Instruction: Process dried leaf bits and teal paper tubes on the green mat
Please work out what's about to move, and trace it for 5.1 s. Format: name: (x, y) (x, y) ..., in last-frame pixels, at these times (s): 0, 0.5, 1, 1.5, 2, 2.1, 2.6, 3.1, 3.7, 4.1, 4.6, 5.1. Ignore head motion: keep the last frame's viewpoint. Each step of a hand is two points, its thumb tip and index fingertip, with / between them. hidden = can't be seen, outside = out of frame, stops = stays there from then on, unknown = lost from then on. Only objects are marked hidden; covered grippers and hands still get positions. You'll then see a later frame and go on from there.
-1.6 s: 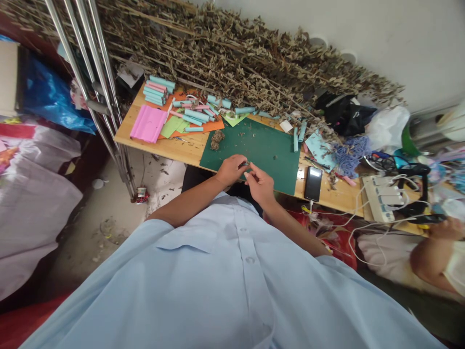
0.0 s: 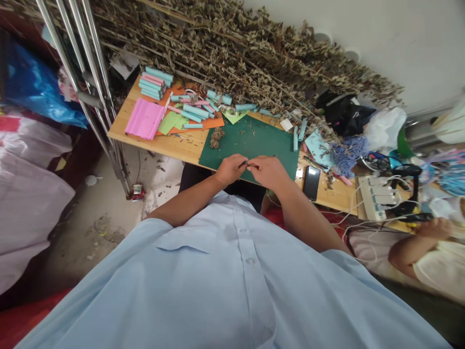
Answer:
left hand: (246, 164)/(248, 167) (247, 165)/(247, 166) (251, 166)/(248, 165) (248, 164)/(247, 166) (250, 166)/(248, 164) (250, 165)/(248, 163) (247, 160)/(246, 158) (246, 158)/(245, 156) (247, 158)/(245, 157) (247, 159)/(246, 157) (248, 163)/(249, 161) (249, 163)/(249, 162)
right hand: (250, 167)/(246, 168) (250, 165)/(244, 166) (256, 160)/(255, 157) (250, 159)/(247, 156) (257, 160)/(260, 158) (257, 161)/(261, 162) (254, 164)/(250, 164) (242, 181)/(239, 170) (253, 165)/(249, 153) (249, 162)/(243, 152) (252, 159)/(250, 145) (252, 161)/(247, 149)

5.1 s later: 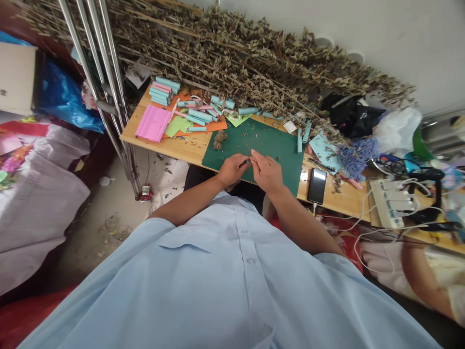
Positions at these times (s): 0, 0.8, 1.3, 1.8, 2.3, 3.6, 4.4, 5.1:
small dried leaf bit: (278, 158) (278, 158) (278, 158) (279, 157) (252, 161) hidden hidden hidden
right hand: (253, 161)/(249, 150) (250, 167)/(248, 161) (280, 161)/(281, 155) (280, 158)/(276, 157) (253, 162)/(251, 163) (253, 165)/(251, 166) (256, 167)/(249, 166) (254, 166)/(248, 169)

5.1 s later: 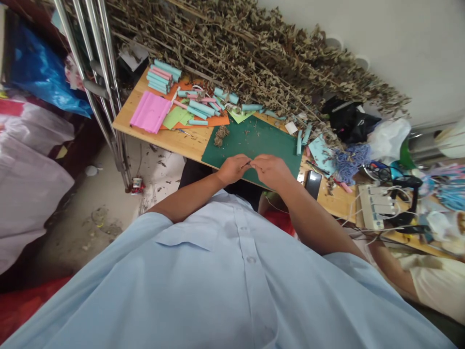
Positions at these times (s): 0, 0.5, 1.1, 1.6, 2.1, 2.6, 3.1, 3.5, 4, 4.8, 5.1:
teal paper tube: (248, 163) (250, 163) (248, 163) (249, 162) (248, 164) (248, 164) (247, 164) (246, 163) (246, 164) (242, 148) (243, 155)
left hand: (251, 165)/(252, 166) (252, 165)/(252, 166) (250, 164)/(252, 164) (250, 165)/(252, 165) (249, 165)/(253, 165) (250, 165)/(251, 167) (250, 164)/(249, 168) (250, 163)/(249, 167) (251, 163)/(250, 167) (245, 138)/(243, 144) (250, 145)/(246, 148)
right hand: (255, 165)/(249, 168) (257, 164)/(251, 164) (252, 164)/(252, 157) (254, 163)/(252, 161) (253, 168)/(247, 167) (253, 167)/(247, 166) (252, 169)/(248, 160) (251, 172)/(248, 160) (251, 172)/(248, 160) (257, 175)/(255, 168) (254, 175)/(256, 166)

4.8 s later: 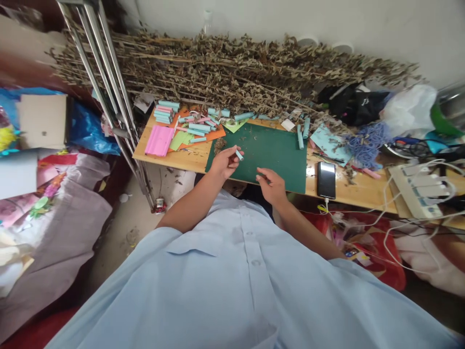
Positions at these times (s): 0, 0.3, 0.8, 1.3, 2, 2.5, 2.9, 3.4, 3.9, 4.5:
teal paper tube: (238, 154) (241, 160) (253, 167) (250, 168) (247, 168) (248, 168) (249, 169) (248, 169) (254, 170) (255, 170)
left hand: (240, 144)/(239, 150) (245, 149)/(243, 153) (253, 170)/(256, 167) (253, 171)/(257, 171) (249, 169)/(254, 168) (249, 170)/(252, 167) (250, 172)/(253, 166) (249, 173)/(251, 155) (256, 174)/(251, 179) (257, 174)/(250, 180)
right hand: (258, 176)/(256, 170) (256, 177)/(256, 167) (256, 170)/(259, 161) (253, 167)/(256, 165) (252, 173)/(247, 166) (254, 172)/(250, 162) (255, 173)/(251, 164) (252, 171)/(249, 165) (257, 168)/(254, 166) (258, 171)/(254, 165)

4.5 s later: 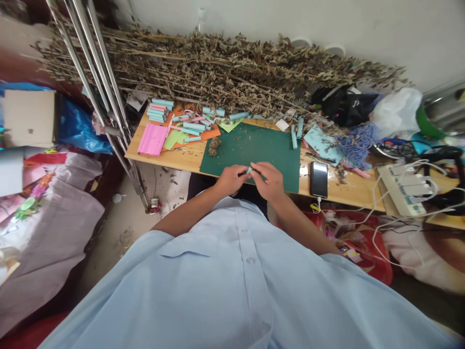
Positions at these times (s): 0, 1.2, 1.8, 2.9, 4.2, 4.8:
left hand: (251, 174)/(245, 180) (251, 174)/(249, 177) (252, 176)/(251, 175) (253, 175)/(253, 175) (258, 173)/(256, 174) (259, 173)/(259, 178)
right hand: (253, 171)/(248, 165) (255, 172)/(251, 165) (258, 171)/(257, 159) (258, 172)/(259, 155) (246, 183)/(258, 154) (246, 187)/(260, 161)

